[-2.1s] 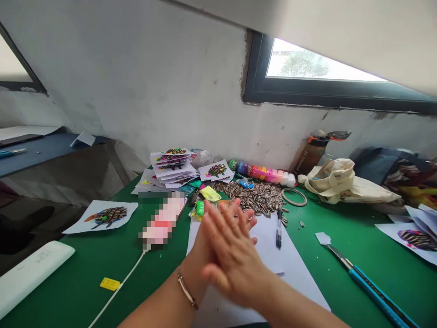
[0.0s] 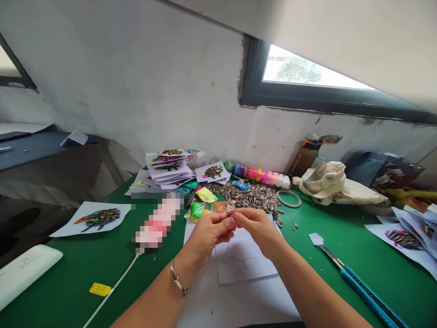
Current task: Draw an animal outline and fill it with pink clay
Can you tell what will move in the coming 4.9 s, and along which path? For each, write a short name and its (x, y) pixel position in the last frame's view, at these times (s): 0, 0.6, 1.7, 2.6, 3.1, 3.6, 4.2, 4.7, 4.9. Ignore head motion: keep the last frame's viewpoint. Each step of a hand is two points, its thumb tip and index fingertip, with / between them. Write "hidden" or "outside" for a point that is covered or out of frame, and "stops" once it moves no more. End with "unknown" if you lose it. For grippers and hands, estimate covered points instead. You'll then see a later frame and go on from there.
piece of pink clay: (231, 220) (231, 216) (253, 244) (250, 251) (257, 240) (254, 238) (253, 241) (253, 232) (255, 232)
left hand: (237, 218)/(237, 224) (235, 215)/(235, 218) (257, 242)/(251, 251) (258, 255)/(251, 261) (260, 239)/(254, 247) (258, 235)/(253, 244) (261, 242)/(254, 252) (257, 231)/(254, 245) (258, 230)/(256, 246)
right hand: (231, 214)/(224, 217) (232, 215)/(227, 216) (253, 238)/(247, 241) (251, 243)/(253, 255) (252, 240)/(257, 249) (255, 238)/(256, 247) (256, 237)/(257, 248) (257, 237)/(257, 240) (262, 239)/(262, 242)

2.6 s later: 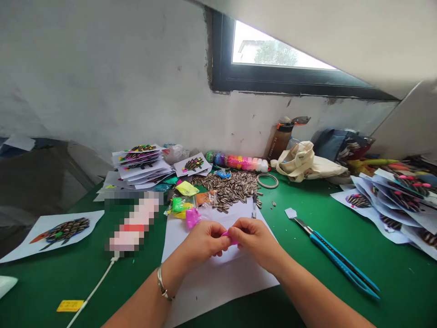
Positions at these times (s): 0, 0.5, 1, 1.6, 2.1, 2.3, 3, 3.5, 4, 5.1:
piece of pink clay: (229, 237) (234, 225) (232, 224) (230, 228) (230, 219) (232, 218) (234, 217) (235, 219) (237, 217) (235, 223)
left hand: (236, 240)/(231, 246) (236, 224)/(233, 232) (233, 221)/(231, 230) (237, 227)/(232, 237) (232, 217)/(232, 231) (232, 217)/(235, 231) (235, 221)/(235, 232) (234, 220)/(231, 229) (237, 223)/(234, 228) (236, 227)/(231, 233)
right hand: (229, 229)/(232, 240) (229, 226)/(235, 234) (232, 224)/(234, 233) (231, 223)/(235, 233) (233, 223)/(234, 226) (237, 224)/(238, 227) (229, 225)/(231, 231) (233, 226)/(229, 230) (234, 226)/(230, 226) (243, 214)/(243, 223)

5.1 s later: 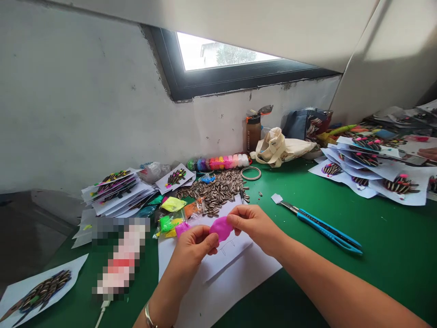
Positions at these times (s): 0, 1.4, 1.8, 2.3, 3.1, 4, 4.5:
piece of pink clay: (221, 229) (219, 242) (218, 247) (222, 237) (221, 235) (220, 232) (226, 238)
left hand: (222, 233)/(220, 239) (222, 234)/(219, 240) (223, 236)/(222, 244) (223, 238)/(222, 242) (220, 234)/(222, 228) (213, 229)/(223, 238) (222, 237)/(225, 246)
right hand: (226, 218)/(229, 226) (217, 234)/(219, 228) (216, 236)/(218, 236) (222, 220)/(225, 231) (218, 230)/(221, 232) (220, 226)/(222, 231) (219, 229)/(224, 235)

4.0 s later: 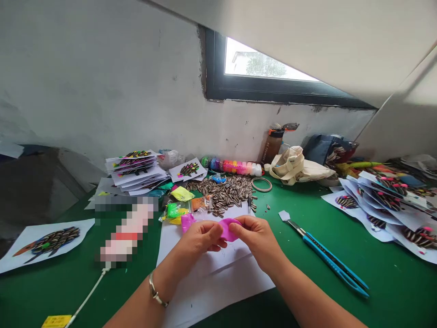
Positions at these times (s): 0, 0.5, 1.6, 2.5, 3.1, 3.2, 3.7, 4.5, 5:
piece of pink clay: (229, 230) (233, 237) (228, 232) (228, 232) (229, 235) (228, 236) (231, 240) (227, 228) (225, 232)
left hand: (225, 225)/(229, 236) (231, 235)/(230, 245) (226, 226)/(224, 238) (227, 228)/(226, 241) (233, 239)/(231, 250) (233, 240)/(231, 251) (232, 237)/(230, 249) (227, 226)/(222, 238) (220, 229)/(213, 246)
right hand: (230, 224)/(229, 230) (229, 226)/(231, 234) (232, 221)/(235, 235) (231, 224)/(226, 231) (230, 225)/(230, 231) (228, 227)/(227, 231) (226, 228)/(228, 234) (234, 223)/(232, 218) (233, 222)/(229, 226)

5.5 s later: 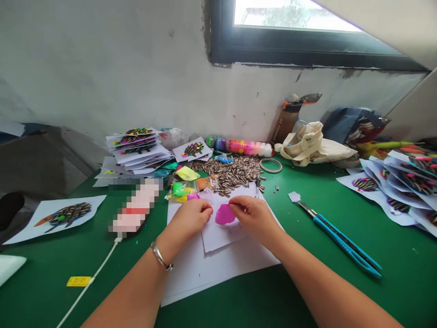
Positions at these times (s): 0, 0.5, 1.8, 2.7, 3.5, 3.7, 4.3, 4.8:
right hand: (232, 206)/(227, 210) (232, 205)/(227, 210) (232, 207)/(227, 211) (237, 205)/(236, 204) (252, 214)/(244, 219) (256, 210)/(239, 207) (253, 214)/(241, 220) (256, 220)/(246, 228)

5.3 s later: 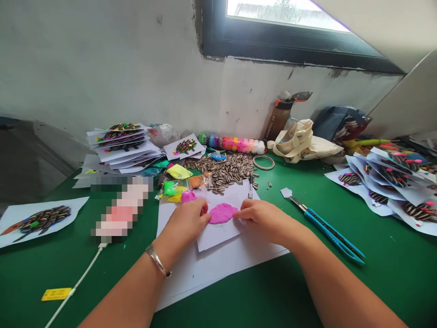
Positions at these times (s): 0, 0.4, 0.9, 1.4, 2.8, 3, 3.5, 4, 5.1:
right hand: (248, 219)/(236, 226) (244, 220)/(229, 224) (248, 218)/(233, 222) (251, 218)/(235, 221) (251, 217)/(238, 223) (246, 222)/(231, 225) (243, 224)/(226, 227) unknown

